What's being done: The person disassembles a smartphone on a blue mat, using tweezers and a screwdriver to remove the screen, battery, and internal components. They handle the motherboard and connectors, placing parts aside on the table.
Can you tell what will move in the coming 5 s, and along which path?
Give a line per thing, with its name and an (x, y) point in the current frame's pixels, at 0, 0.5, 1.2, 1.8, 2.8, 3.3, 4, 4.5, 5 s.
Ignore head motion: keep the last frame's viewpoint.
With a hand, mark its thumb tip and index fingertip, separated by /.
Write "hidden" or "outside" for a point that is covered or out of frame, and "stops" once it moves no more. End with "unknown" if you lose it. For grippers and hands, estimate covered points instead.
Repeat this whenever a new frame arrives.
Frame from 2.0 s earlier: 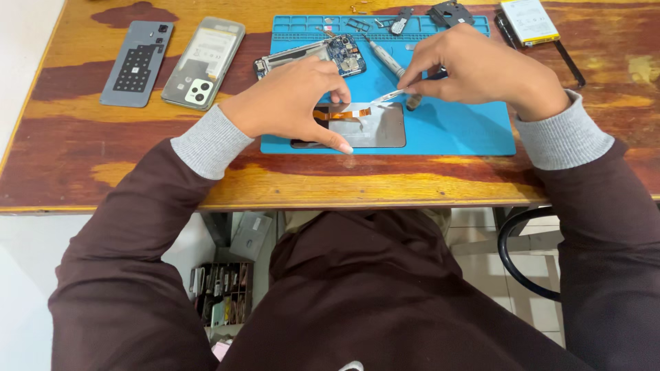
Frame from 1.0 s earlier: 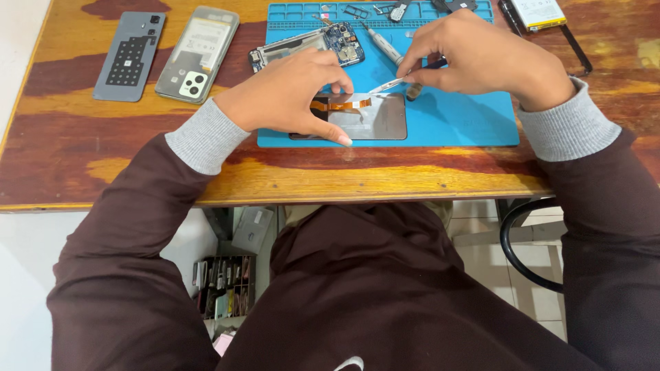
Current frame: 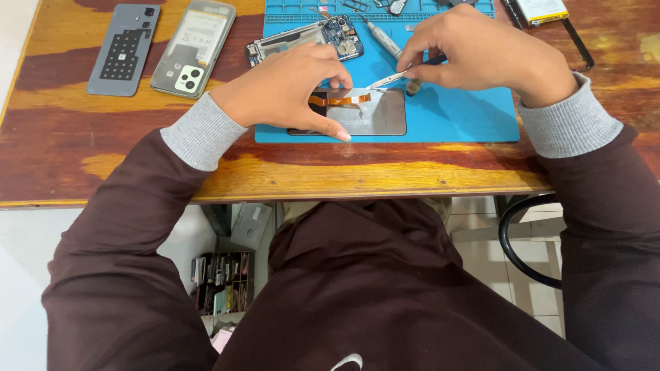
thin metal blade: (388, 79) (387, 79) (390, 78) (393, 64) (423, 54) (339, 84) (317, 71) hidden hidden
black-handled cleaning brush: (430, 63) (430, 63) (430, 63) (430, 63) (425, 68) (365, 75) (330, 69) (443, 71) (439, 90)
left hand: (343, 144)/(338, 92) (343, 144)/(338, 91) (342, 144)/(337, 92) (341, 143)/(333, 109) (337, 148)/(328, 93) (293, 144)/(315, 66) (297, 139)/(312, 58) (292, 144)/(307, 81) (296, 143)/(309, 84)
right hand: (412, 74)/(403, 69) (414, 73)/(403, 70) (417, 69)/(407, 63) (419, 60)/(409, 43) (420, 74)/(428, 73) (356, 92)/(362, 81) (320, 80)/(328, 68) (444, 89)/(458, 80) (432, 110)/(441, 104)

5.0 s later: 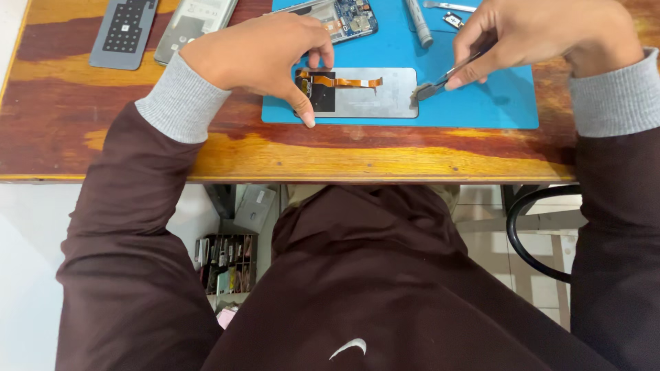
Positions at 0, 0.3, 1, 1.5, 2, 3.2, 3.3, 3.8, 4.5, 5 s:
phone screen panel with orange flex cable: (357, 93) (357, 92) (359, 86) (374, 72) (374, 70) (378, 73) (378, 72) (374, 76) (378, 72) (380, 72)
thin metal blade: hidden hidden hidden hidden hidden (401, 87) (398, 84) (382, 94) hidden hidden
black-handled cleaning brush: (457, 70) (457, 79) (423, 83) (408, 78) (400, 80) (408, 84) (407, 82) (394, 88) (408, 84) (416, 83)
left hand: (306, 125)/(321, 64) (307, 124)/(321, 63) (314, 124)/(318, 62) (347, 110)/(346, 54) (348, 110)/(345, 51) (340, 117)/(351, 53) (339, 116)/(351, 52) (332, 118)/(351, 52) (334, 119)/(353, 55) (339, 117)/(354, 58)
right hand: (447, 93)/(457, 87) (447, 104)/(459, 95) (417, 106)/(422, 97) (400, 100)/(408, 89) (393, 99)/(399, 90) (405, 101)/(398, 89) (405, 99)/(401, 89) (393, 106)/(402, 95) (405, 103)/(410, 93) (419, 101)/(440, 80)

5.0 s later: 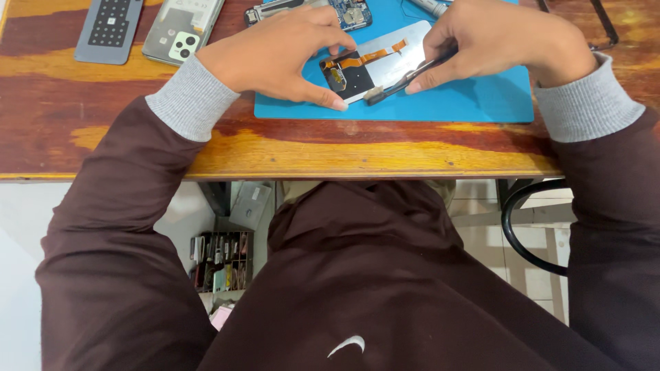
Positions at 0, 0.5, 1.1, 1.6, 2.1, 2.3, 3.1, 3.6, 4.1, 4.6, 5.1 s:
thin metal blade: hidden hidden (414, 63) (424, 88) (450, 50) hidden hidden hidden hidden hidden hidden
black-handled cleaning brush: (416, 74) (416, 74) (411, 68) (421, 88) (446, 49) (446, 51) (429, 69) (430, 66) (444, 57) (473, 46) (483, 39)
left hand: (337, 110)/(352, 49) (349, 117)/(354, 44) outside/(501, 327) (506, 347)/(503, 295) (453, 170)/(441, 144) (425, 104)/(414, 94) (366, 88)/(366, 63) (364, 88)/(373, 61) (364, 87)/(376, 61) (361, 87)/(381, 55) (358, 90)/(376, 55)
right hand: (419, 92)/(440, 70) (420, 94)/(441, 74) (418, 84)/(440, 64) (420, 109)/(439, 97) (447, 79)/(461, 66) (454, 75)/(459, 63) (440, 79)/(459, 72) (437, 74)/(461, 63) (452, 65)/(473, 49) (477, 60)/(506, 42) (488, 39)/(516, 33)

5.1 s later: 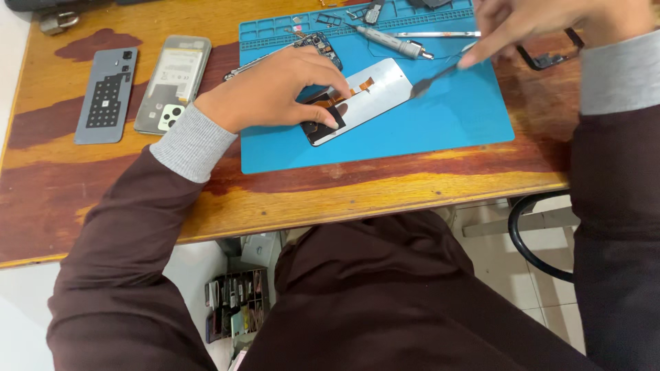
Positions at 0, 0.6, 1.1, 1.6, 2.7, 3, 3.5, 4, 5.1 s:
phone screen panel with orange flex cable: (358, 102) (363, 98) (374, 95) (354, 126) (340, 122) (342, 130) (342, 126) (367, 27) (311, 86)
thin metal blade: hidden (405, 34) (415, 16) (409, 27) (352, 80) (359, 85) (356, 82) hidden (364, 31)
black-handled cleaning brush: (455, 68) (396, 36) (398, 29) (410, 28) (381, 38) stops
left hand: (336, 132)/(350, 96) (308, 102)/(272, 24) (369, 140)/(360, 85) (360, 155)/(366, 93) (341, 157)/(337, 96) (328, 153)/(327, 86) (311, 146)/(303, 87) unknown
right hand: (460, 66)/(488, 57) (408, 43)/(421, 30) (411, 27)/(428, 20) (408, 42)/(422, 37) (376, 161)/(374, 98) (383, 161)/(380, 100) (384, 159)/(392, 101) (387, 21)/(380, 27) (378, 44)/(349, 8)

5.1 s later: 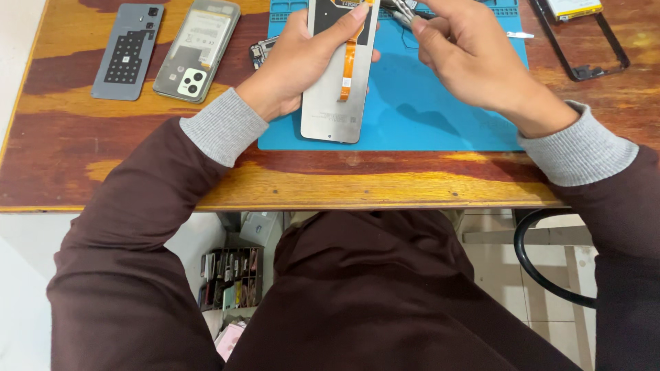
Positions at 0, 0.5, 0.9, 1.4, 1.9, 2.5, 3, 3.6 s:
phone screen panel with orange flex cable: (338, 67) (337, 66) (326, 55) (316, 46) (308, 33) (322, 9) (317, 5) outside
thin metal blade: (404, 11) (398, 16) (378, 42) (367, 60) (370, 60) (386, 27) (393, 19) (391, 17)
left hand: (359, 15)/(365, 29) (356, 13)/(363, 28) (331, 3)/outside outside outside outside unknown
right hand: (416, 28)/outside (412, 34)/outside (396, 58)/(366, 21) (391, 76)/(356, 45) (394, 76)/(360, 46) (400, 49)/(377, 9) (408, 38)/outside (406, 42)/outside

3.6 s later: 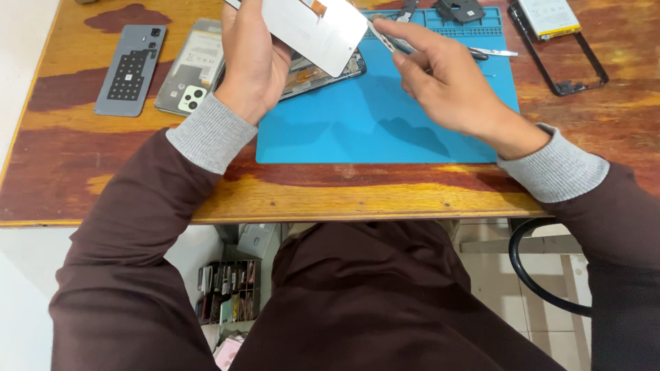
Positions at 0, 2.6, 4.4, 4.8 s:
phone screen panel with orange flex cable: (309, 23) hidden (324, 72) (314, 88)
thin metal blade: (384, 39) (374, 44) (358, 80) (406, 70)
right hand: (398, 62)/(380, 22) (393, 66)/(370, 24) (369, 99)/(341, 61) (425, 75)/(423, 69)

